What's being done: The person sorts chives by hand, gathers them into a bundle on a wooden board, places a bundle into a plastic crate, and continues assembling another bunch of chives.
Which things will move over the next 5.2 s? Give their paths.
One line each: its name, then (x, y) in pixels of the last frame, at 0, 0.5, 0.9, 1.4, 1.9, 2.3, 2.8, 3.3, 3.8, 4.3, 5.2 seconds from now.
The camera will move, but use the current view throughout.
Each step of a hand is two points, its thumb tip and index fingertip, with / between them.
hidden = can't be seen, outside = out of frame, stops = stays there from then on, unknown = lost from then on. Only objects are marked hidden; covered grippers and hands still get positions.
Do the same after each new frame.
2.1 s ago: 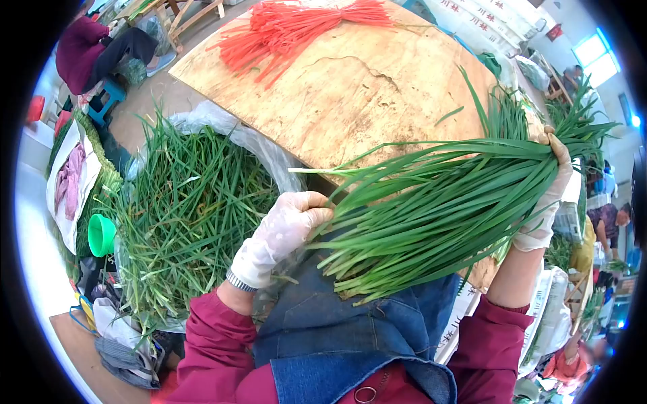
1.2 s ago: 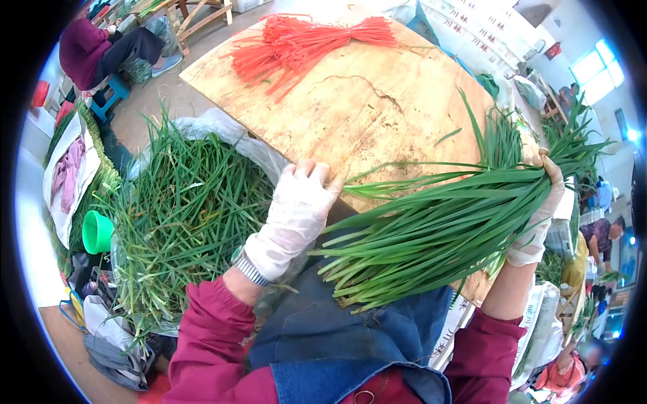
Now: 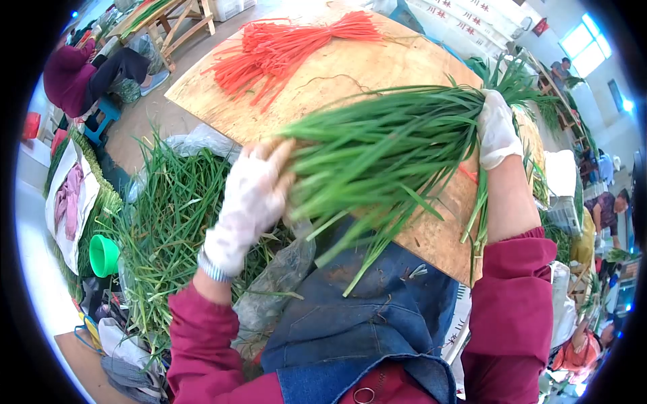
large bunch of chives: (394, 146) (379, 149) (374, 149) (367, 149) (368, 150) (369, 150) (369, 148) (369, 148) (363, 147) (365, 148) (370, 149)
left hand: (290, 175)/(288, 141) (337, 259)/(346, 236) (340, 257)/(349, 248) (316, 215)/(326, 198) (229, 263)/(234, 259) (137, 288)/(133, 287) (271, 240)/(270, 239) (288, 242)/(290, 248) (353, 299)/(350, 282) (343, 277)/(347, 283) (341, 257)/(342, 247)
right hand: (483, 93)/(474, 93) (468, 115)/(463, 118) (463, 118)/(462, 123) (452, 121)/(450, 123) (459, 117)/(455, 119) (465, 114)/(460, 118) (463, 117)/(458, 120) (464, 117)/(458, 119) (454, 117)/(452, 118) (459, 121)/(455, 122) (463, 113)/(459, 119)

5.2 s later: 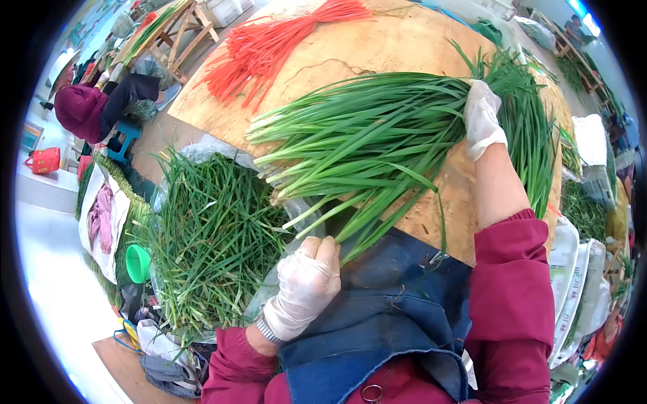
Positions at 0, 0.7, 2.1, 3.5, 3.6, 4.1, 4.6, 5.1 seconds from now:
left hand: (336, 250)/(333, 240) (296, 204)/(292, 180) (275, 205)/(281, 196) (278, 271)/(273, 270) (258, 250)/(255, 247) (287, 264)/(290, 257) (171, 286)/(171, 287) (93, 295)/(98, 275)

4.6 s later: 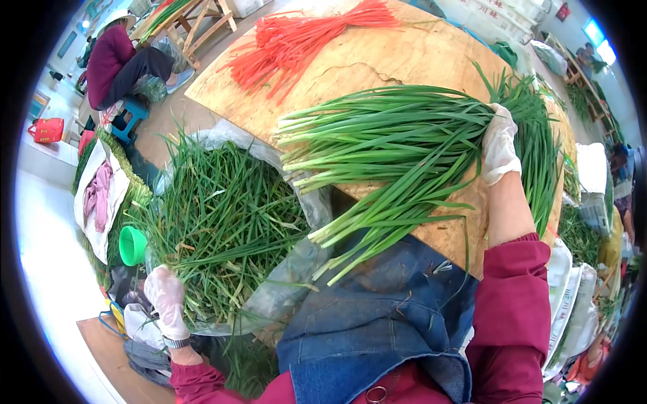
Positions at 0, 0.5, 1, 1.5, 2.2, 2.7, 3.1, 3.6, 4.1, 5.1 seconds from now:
large bunch of chives: (399, 143) (397, 143) (397, 142) (399, 143) (401, 148) (403, 155) (404, 153) (382, 126) stops
small sorted bundle of chives: hidden hidden hidden hidden hidden hidden hidden hidden (428, 197) (459, 158)
left hand: (170, 273)/(170, 274) (91, 278)/(99, 256) (336, 274)/(325, 260) (177, 266)/(172, 255) (313, 192)/(317, 190) (269, 216)/(277, 213) (230, 250)/(234, 249) (256, 245)/(258, 231) (364, 251)/(359, 237) (332, 218)/(328, 192)
right hand: (494, 104)/(487, 106) (490, 102)/(488, 107) (495, 105)/(489, 107) (490, 104)/(487, 105) (491, 104)/(486, 107) (486, 100)/(481, 104) (485, 95)/(479, 100) (535, 75)/(532, 83) (420, 205)/(438, 189) (413, 211)/(413, 192)

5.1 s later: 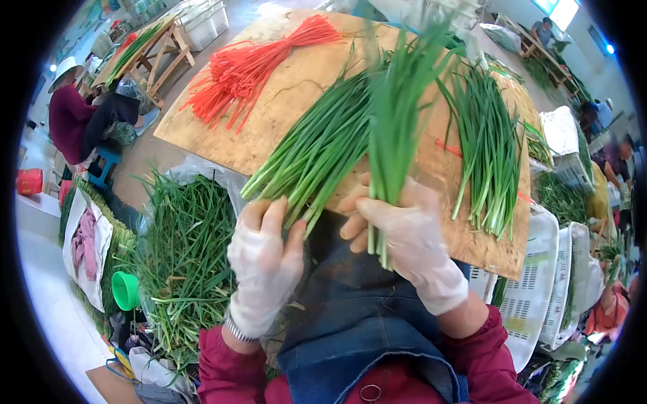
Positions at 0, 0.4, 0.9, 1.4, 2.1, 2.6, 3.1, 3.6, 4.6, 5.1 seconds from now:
small sorted bundle of chives: (394, 146) (376, 156) (372, 158) (373, 163) (405, 175) (389, 172) (391, 174) (394, 174) (400, 163) (387, 178)
left hand: (294, 224)/(284, 200) (314, 200)/(304, 181) (317, 196)/(313, 189) (245, 273)/(247, 268) (330, 224)/(324, 216) (356, 229)/(350, 232) (318, 220)/(321, 229) (354, 219)/(356, 225) (320, 262)/(315, 262) (286, 284)/(286, 273)
right hand: (361, 203)/(359, 186) (358, 199)/(353, 204) (342, 196)/(339, 211) (356, 201)/(343, 201) (401, 208)/(378, 202) (358, 208)/(359, 215) (371, 213)/(362, 219) (388, 214)/(372, 214) (379, 195)/(378, 207) (359, 215)/(355, 217)

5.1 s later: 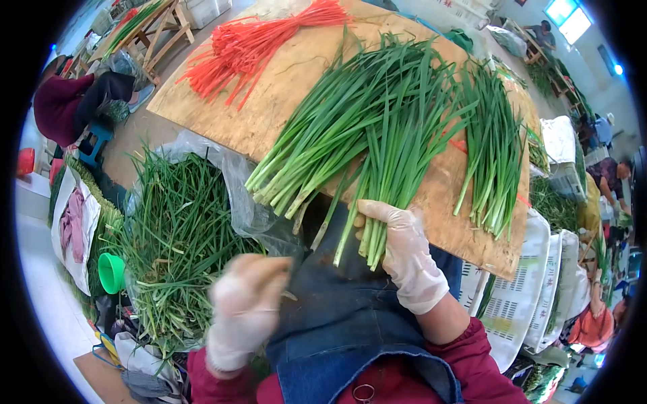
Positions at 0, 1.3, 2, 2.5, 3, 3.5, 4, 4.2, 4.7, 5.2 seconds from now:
small sorted bundle of chives: (396, 167) (410, 169) (405, 171) (411, 170) (406, 171) (402, 177) (393, 174) (396, 170) (401, 168) (402, 171)
left hand: (284, 275)/(285, 263) (338, 219)/(333, 217) (379, 220)/(375, 225) (381, 220)/(379, 225) (180, 321)/(183, 318) (311, 237)/(296, 221) (135, 312)/(130, 308) (227, 240)/(213, 216) (344, 257)/(349, 237) (303, 205)/(297, 189)
right hand: (365, 203)/(360, 205) (391, 212)/(377, 209) (383, 210)/(378, 208) (388, 212)/(387, 205) (385, 215)/(380, 214) (375, 232)/(365, 226) (358, 221)/(341, 209) (361, 227)/(348, 212) (367, 213)/(354, 208) (365, 218)/(357, 211)

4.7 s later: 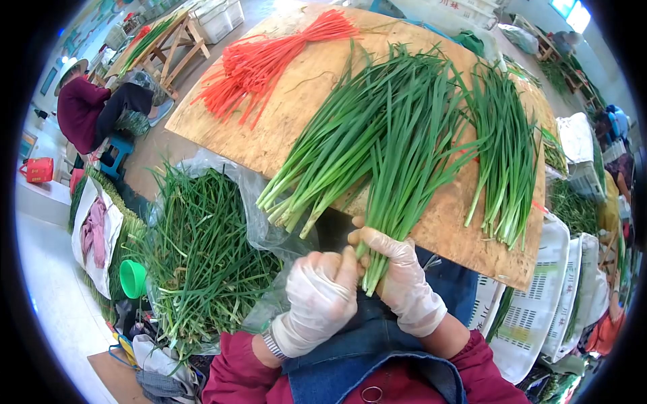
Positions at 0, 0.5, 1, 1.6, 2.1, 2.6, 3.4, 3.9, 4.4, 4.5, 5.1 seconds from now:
small sorted bundle of chives: (404, 184) (405, 186) (410, 185) (404, 187) (406, 190) (408, 188) (416, 195) (412, 189) (409, 183) (409, 186) (404, 192)
left hand: (349, 270)/(352, 252) (310, 222)/(303, 207) (341, 258)/(338, 250) (354, 277)/(350, 270) (315, 249)/(309, 243) (266, 268)/(275, 264) (234, 295)/(225, 284) (355, 238)/(356, 242) (221, 265)/(231, 267) (180, 266)/(187, 266) (358, 268)/(364, 260)
right hand: (370, 229)/(360, 224) (369, 234)/(363, 227) (366, 232)/(367, 235) (371, 235)/(360, 234) (378, 237)/(362, 234) (380, 242)/(367, 227) (396, 240)/(384, 230) (376, 234)/(366, 235) (378, 233)/(362, 231) (375, 236)/(362, 235) (365, 244)/(365, 243)

